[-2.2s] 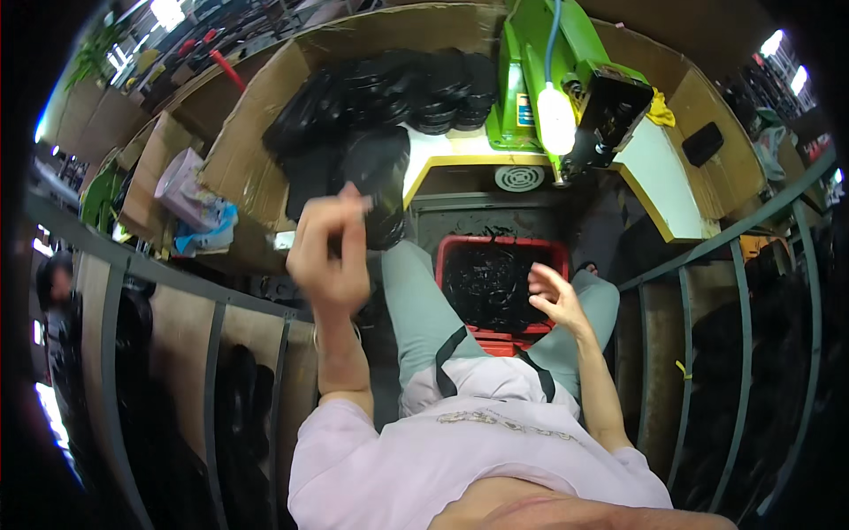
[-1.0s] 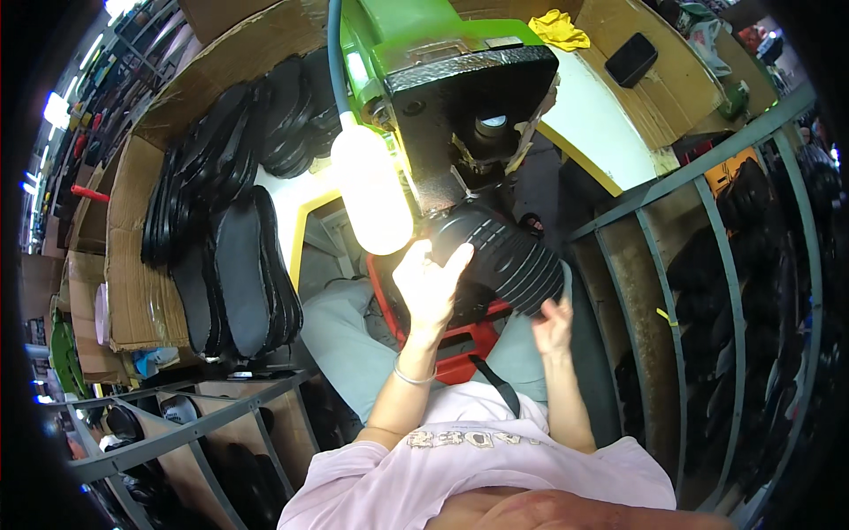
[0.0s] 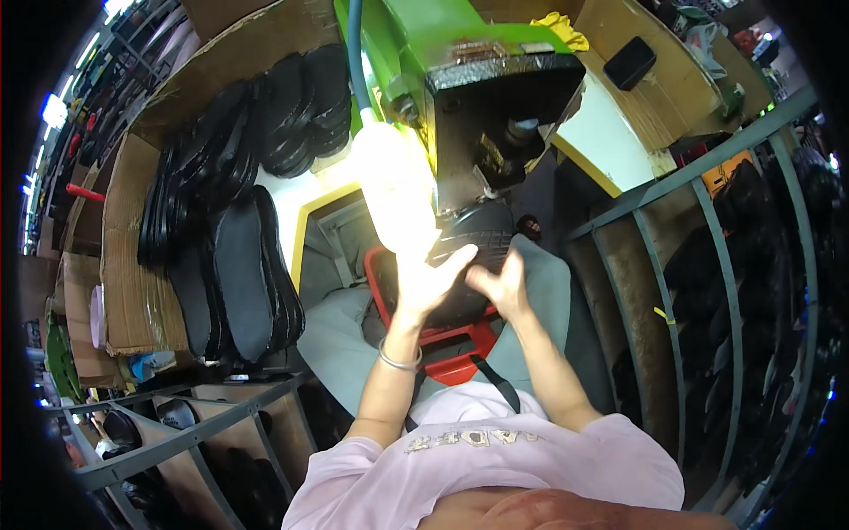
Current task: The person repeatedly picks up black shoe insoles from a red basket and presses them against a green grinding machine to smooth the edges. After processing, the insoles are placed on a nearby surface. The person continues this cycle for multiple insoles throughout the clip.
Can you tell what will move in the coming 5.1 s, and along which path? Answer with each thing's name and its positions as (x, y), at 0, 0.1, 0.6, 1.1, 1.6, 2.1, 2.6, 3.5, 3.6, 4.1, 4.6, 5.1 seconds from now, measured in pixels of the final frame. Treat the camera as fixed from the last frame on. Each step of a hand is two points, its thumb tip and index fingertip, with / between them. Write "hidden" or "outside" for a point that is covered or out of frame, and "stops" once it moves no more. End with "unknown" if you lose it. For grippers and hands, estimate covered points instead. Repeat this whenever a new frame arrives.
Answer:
black shoe sole: (467, 258) (477, 259) (489, 229) (439, 257) (591, 128) (574, 135) stops
black shoe sole: (245, 274) (245, 274) (245, 274) (245, 274) (245, 274) (336, 336) (498, 268) (519, 234) (499, 230) (423, 274) (487, 274) (475, 243)
left hand: (461, 247)/(449, 237) (467, 248)/(457, 236) (435, 251)/(415, 231) (375, 314)/(371, 306) (286, 320)/(267, 303) (325, 377)/(327, 378) (504, 239)/(498, 236) (451, 256)/(436, 237) (440, 256)/(423, 231) (362, 315)/(350, 298) (474, 250)/(463, 230) (399, 275)/(380, 258)
right hand: (466, 272)/(474, 240) (473, 328)/(470, 305) (567, 190)/(565, 176) (472, 237)/(493, 211) (612, 155)/(619, 142) (494, 270)/(501, 218) (496, 340)/(486, 320) (586, 216)/(591, 192) (569, 197)/(573, 176) (468, 249)/(481, 221) (496, 340)/(488, 323) (547, 204)/(542, 188)

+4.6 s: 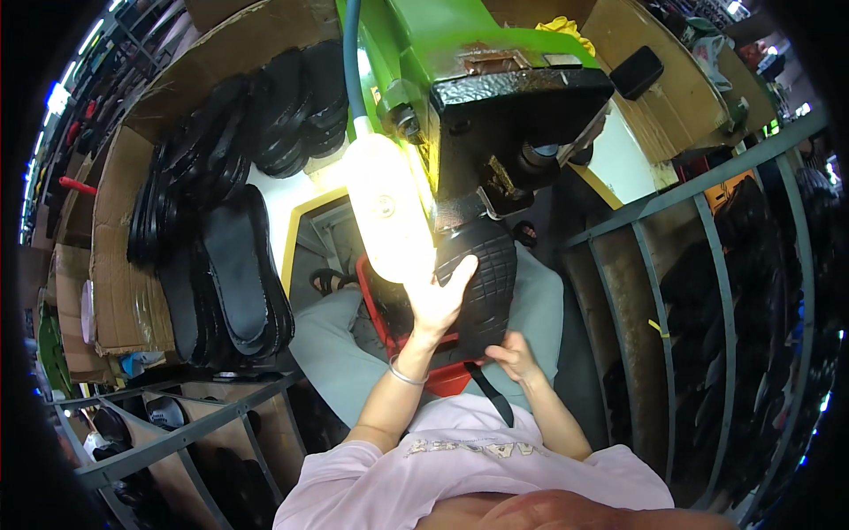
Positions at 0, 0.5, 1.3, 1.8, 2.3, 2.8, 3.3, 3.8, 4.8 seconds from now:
black shoe sole: (480, 285) (468, 255) (450, 285) (469, 271) (535, 149) (482, 87) hidden hidden hidden
black shoe sole: (240, 265) (240, 265) (240, 265) (240, 265) (240, 265) (240, 265) (240, 265) (370, 378) (519, 257)
left hand: (467, 261)/(456, 240) (389, 286)/(369, 268) (418, 273)/(407, 253) (382, 287)/(359, 265) (494, 223)/(509, 214) (491, 157)/(497, 139) (277, 329)/(243, 309) (417, 409)/(411, 414) (469, 273)/(456, 251)
right hand: (487, 351)/(479, 333) (544, 215)/(539, 198) (478, 315)/(484, 297) (535, 269)/(554, 260) (573, 149)/(586, 129) (525, 143)/(536, 120) (501, 249)/(509, 227) (454, 336)/(463, 268) (586, 269)/(594, 243)

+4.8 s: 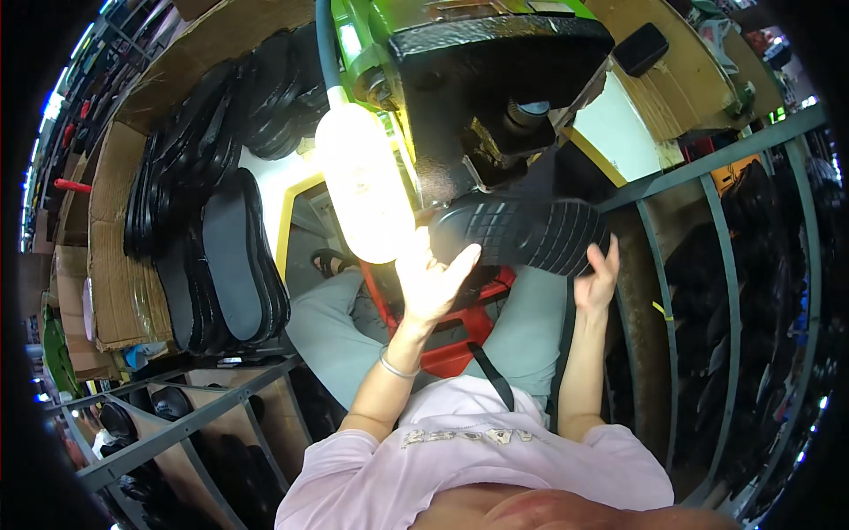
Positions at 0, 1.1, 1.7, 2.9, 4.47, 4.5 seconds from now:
black shoe sole: (520, 235) (487, 257) (419, 244) (541, 165) hidden hidden
left hand: (467, 251)/(454, 228) (461, 253)/(451, 235) (342, 256)/(320, 235) (265, 316)/(249, 301) (283, 311)/(250, 298) (285, 308)/(253, 296)
right hand: (590, 248)/(598, 222) (525, 307)/(522, 291) (517, 188)/(516, 171) (544, 171)/(556, 160) (500, 85)/(501, 75) (504, 86)/(505, 76)

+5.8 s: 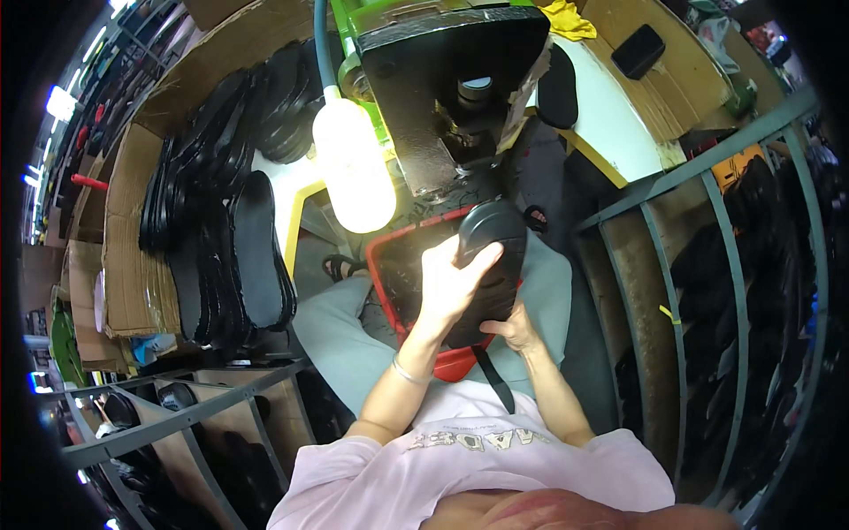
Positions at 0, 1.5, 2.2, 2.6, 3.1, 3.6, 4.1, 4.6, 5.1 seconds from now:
black shoe sole: (486, 272) (473, 253) (441, 237) (421, 265) (567, 69) (553, 77) stops
black shoe sole: (259, 249) (259, 249) (259, 249) (259, 249) (259, 249) (289, 340) (482, 265) (509, 261) (463, 223)
left hand: (499, 248)/(493, 235) (454, 240)/(446, 229) (363, 246)/(344, 228) (380, 316)/(376, 310) (290, 307)/(261, 281) (307, 343)/(280, 342) (477, 251)/(473, 250) (472, 259)/(456, 241) (398, 235)/(382, 224)
right hand: (479, 329)/(476, 300) (472, 317)/(472, 299) (522, 187)/(525, 164) (445, 225)/(464, 206) (582, 118)/(591, 104) (488, 281)/(513, 205) (482, 319)/(478, 301) (557, 309)/(559, 278) (543, 182)/(550, 162)

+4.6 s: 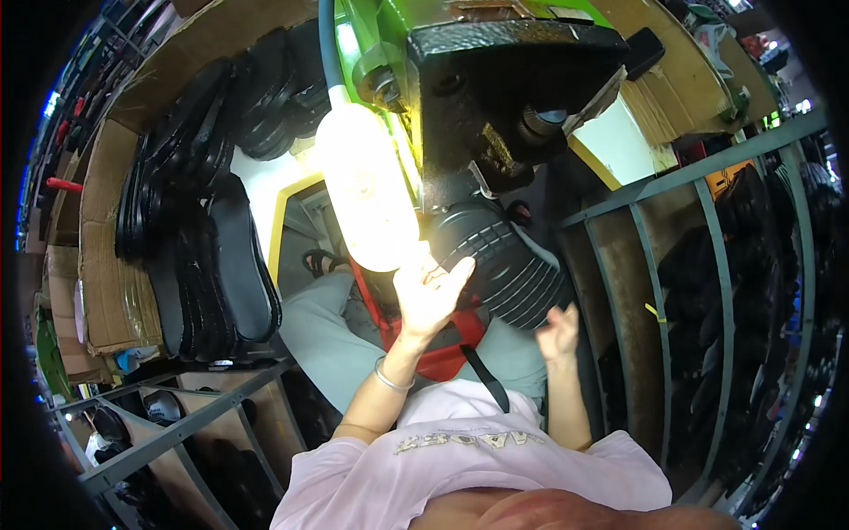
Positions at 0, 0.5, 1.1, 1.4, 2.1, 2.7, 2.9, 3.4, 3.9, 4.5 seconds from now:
black shoe sole: (501, 265) (456, 228) (440, 257) (465, 261) (420, 256) (535, 251) (521, 75) (483, 67) stops
black shoe sole: (244, 258) (244, 258) (244, 258) (244, 258) (244, 258) (244, 258) (244, 258) (256, 281) (356, 387) (488, 269)
left hand: (466, 266)/(449, 247) (390, 243)/(372, 231) (429, 292)/(424, 282) (453, 242)/(444, 229) (337, 295)/(323, 270) (415, 304)/(404, 275) (272, 318)/(241, 292) (264, 312)/(246, 300) (359, 359)/(319, 356) (480, 231)/(472, 226)
right hand: (549, 311)/(549, 279) (541, 187)/(548, 166) (453, 234)/(468, 210) (459, 325)/(453, 298) (488, 217)/(492, 193) (530, 268)/(553, 231) (543, 130)/(562, 113) (471, 220)/(482, 206) (444, 321)/(456, 256) (496, 333)/(491, 311)

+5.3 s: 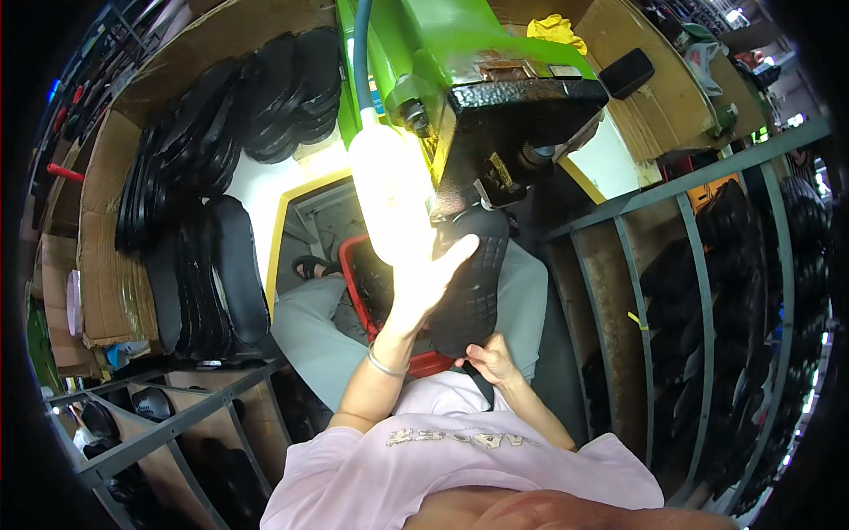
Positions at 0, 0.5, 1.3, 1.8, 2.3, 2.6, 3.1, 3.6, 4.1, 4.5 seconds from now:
black shoe sole: (467, 281) (510, 236) (417, 274) (475, 275) (456, 247) (406, 271) (534, 246) (491, 81) hidden hidden
black shoe sole: (239, 269) (239, 269) (239, 269) (239, 269) (239, 269) (239, 269) (239, 269) (236, 264) (461, 287) (474, 278)
left hand: (462, 245)/(454, 243) (438, 253)/(429, 237) (384, 329)/(379, 309) (447, 252)/(439, 235) (377, 279)/(363, 255) (332, 303)/(330, 290) (373, 315)/(358, 287) (250, 340)/(243, 321) (458, 273)/(451, 256) (455, 252)/(449, 247)
right hand: (469, 351)/(462, 331) (584, 218)/(591, 189) (443, 244)/(458, 218) (488, 334)/(484, 317) (534, 210)/(531, 194) (461, 239)/(471, 218) (547, 256)/(570, 233) (487, 153)/(496, 140) (451, 343)/(449, 318) (473, 352)/(471, 321)

